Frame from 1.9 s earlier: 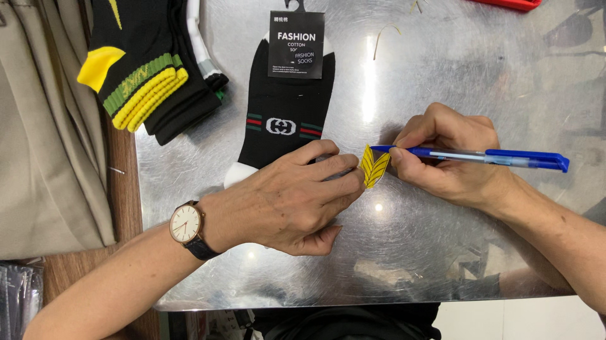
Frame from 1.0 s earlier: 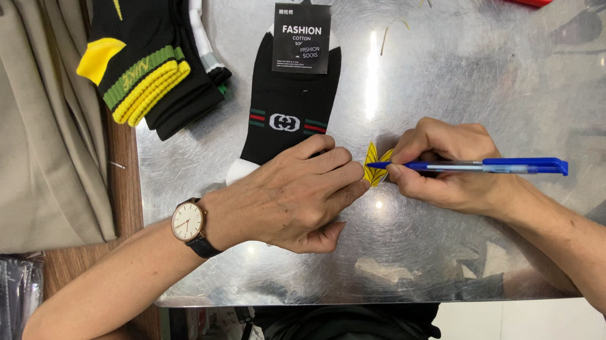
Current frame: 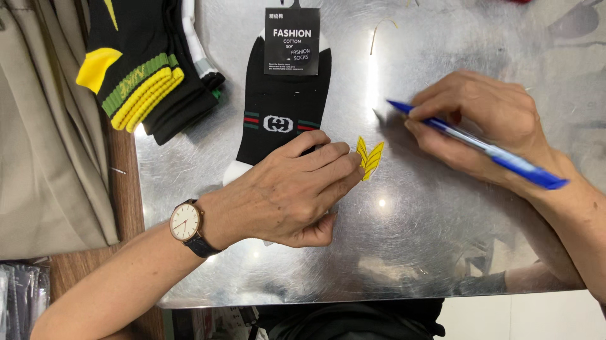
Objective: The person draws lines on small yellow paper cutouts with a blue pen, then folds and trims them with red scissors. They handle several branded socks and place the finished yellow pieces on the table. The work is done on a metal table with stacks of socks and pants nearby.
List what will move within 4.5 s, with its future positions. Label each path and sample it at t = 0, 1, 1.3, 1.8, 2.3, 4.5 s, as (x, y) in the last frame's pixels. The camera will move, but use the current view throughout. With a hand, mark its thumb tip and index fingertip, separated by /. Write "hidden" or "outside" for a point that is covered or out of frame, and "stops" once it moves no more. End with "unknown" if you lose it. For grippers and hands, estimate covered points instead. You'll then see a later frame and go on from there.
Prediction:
blue ballpoint pen: (475, 144) (378, 204) stops
yellow leaf-shaped cutout with pen lines: (368, 160) outside (361, 173) (323, 82) (336, 28) hidden
black Gucci socks with red-green stripe: (279, 116) (280, 150) (288, 148) (291, 149) (292, 132) hidden
left hand: (331, 211)/(354, 175) (301, 83)/(294, 61) (298, 74)/(292, 73) (306, 80)/(302, 72) (310, 78)/(294, 70) (77, 106)/(58, 97)
right hand: (411, 127)/(421, 115) (381, 325)/(384, 313) (400, 133)/(395, 126) (338, 61)/(339, 53) (315, 25)/(333, 6) unknown

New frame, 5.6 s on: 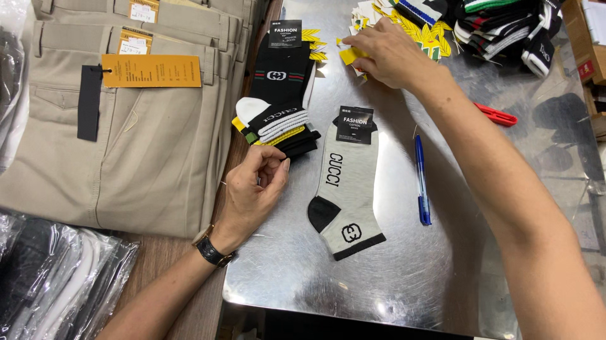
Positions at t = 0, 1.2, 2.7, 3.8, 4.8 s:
plain yellow paper piece: (349, 56) (387, 142) (372, 184) (389, 190) (383, 189)
left hand: (287, 164)/(282, 158) (327, 193)/(322, 173) (370, 183)/(373, 185) (379, 196)/(383, 185) (376, 189)/(376, 175)
right hand: (356, 62)/(349, 42) (395, 142)/(397, 129) (506, 243)/(477, 224) (401, 200)/(397, 184) (401, 196)/(399, 191)

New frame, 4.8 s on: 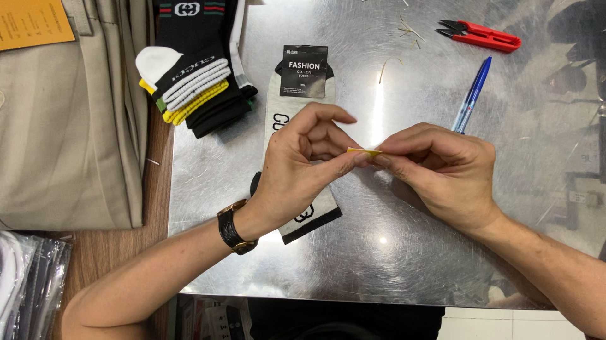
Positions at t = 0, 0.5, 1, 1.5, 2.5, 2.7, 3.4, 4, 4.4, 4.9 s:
blue ballpoint pen: (471, 98) (471, 98) (452, 115) (452, 99) stops
plain yellow paper piece: (365, 151) (369, 150) (351, 127) (342, 130) (344, 127) (346, 128) (347, 116) stops
red thread snips: (480, 36) (480, 36) (480, 36) (489, 32) (376, 150) (378, 151) (404, 133) (378, 156) (379, 152) (378, 147)
left hand: (357, 156)/(356, 134) (362, 159)/(368, 153) (342, 128)/(344, 125) (345, 129)/(339, 127) (343, 131)/(338, 133) (345, 131)/(341, 134) (344, 129)/(355, 115) (341, 131)/(343, 109) stops
right hand: (388, 157)/(386, 151) (386, 156)/(382, 150) (458, 90)/(458, 86) (477, 55)/(481, 36) (384, 149)/(358, 162) (387, 149)/(361, 164) (414, 134)/(382, 143) (385, 151)/(363, 169) (385, 149)/(365, 165) (387, 151)/(369, 169)

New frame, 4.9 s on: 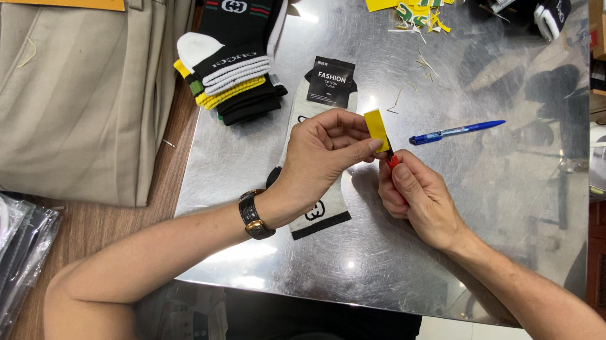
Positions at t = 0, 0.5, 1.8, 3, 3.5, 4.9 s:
plain yellow paper piece: (377, 130) (376, 131) (383, 144) (386, 158) (382, 157) (375, 143)
left hand: (370, 144)/(373, 128) (371, 145)/(373, 128) (376, 146)/(381, 145) (380, 157)/(386, 158) (379, 157)/(383, 161) (369, 143)/(377, 137)
right hand: (404, 168)/(382, 183) (403, 168)/(384, 184) (406, 171)/(385, 186) (405, 166)/(379, 181) (401, 162)/(381, 183) (406, 150)/(378, 165)

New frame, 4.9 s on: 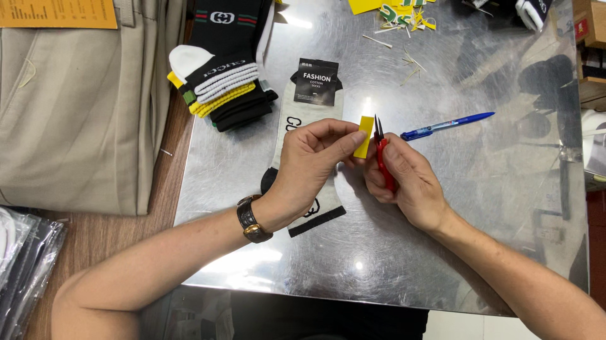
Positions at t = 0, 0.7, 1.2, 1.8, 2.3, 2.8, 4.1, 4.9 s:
plain yellow paper piece: (364, 137) (362, 136) (362, 135) (362, 135) (362, 135) (361, 136) (364, 140) (366, 149)
left hand: (357, 137)/(365, 131) (354, 137)/(363, 133) (355, 137)/(363, 133) (355, 137)/(363, 131) (355, 136)/(363, 132) (354, 137)/(363, 132) (358, 141)/(364, 138) (360, 147)/(369, 144)
right hand: (394, 143)/(368, 159) (380, 151)/(357, 164) (380, 151)/(357, 165) (382, 149)/(359, 164) (379, 153)/(358, 167) (379, 152)/(357, 167) (389, 153)/(368, 173) (392, 150)/(378, 174)

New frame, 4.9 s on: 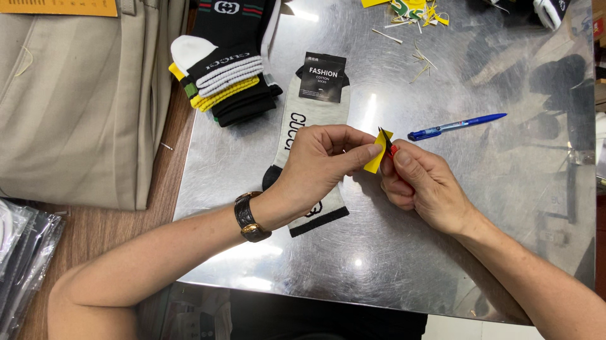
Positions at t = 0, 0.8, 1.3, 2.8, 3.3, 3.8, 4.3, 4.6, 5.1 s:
plain yellow paper piece: (378, 151) (388, 159) (388, 162) (368, 146) (367, 139) (365, 141) (364, 142) (365, 143) (367, 149)
red thread snips: (394, 153) (407, 158) (419, 151) (390, 156) (389, 161) stops
left hand: (372, 149)/(381, 145) (375, 166)/(389, 156) (379, 167)/(396, 150) (371, 153)/(377, 131) (367, 146)/(373, 140) (364, 147)/(370, 143) (365, 148)/(370, 144) (365, 148)/(371, 145) (367, 154)/(374, 150)
right hand: (404, 153)/(388, 176) (417, 146)/(388, 167) (400, 156)/(391, 165) (403, 156)/(382, 176) (403, 158)/(379, 177) (399, 159)/(371, 176) (400, 159)/(376, 178) (401, 159)/(382, 182) (400, 161)/(384, 184)

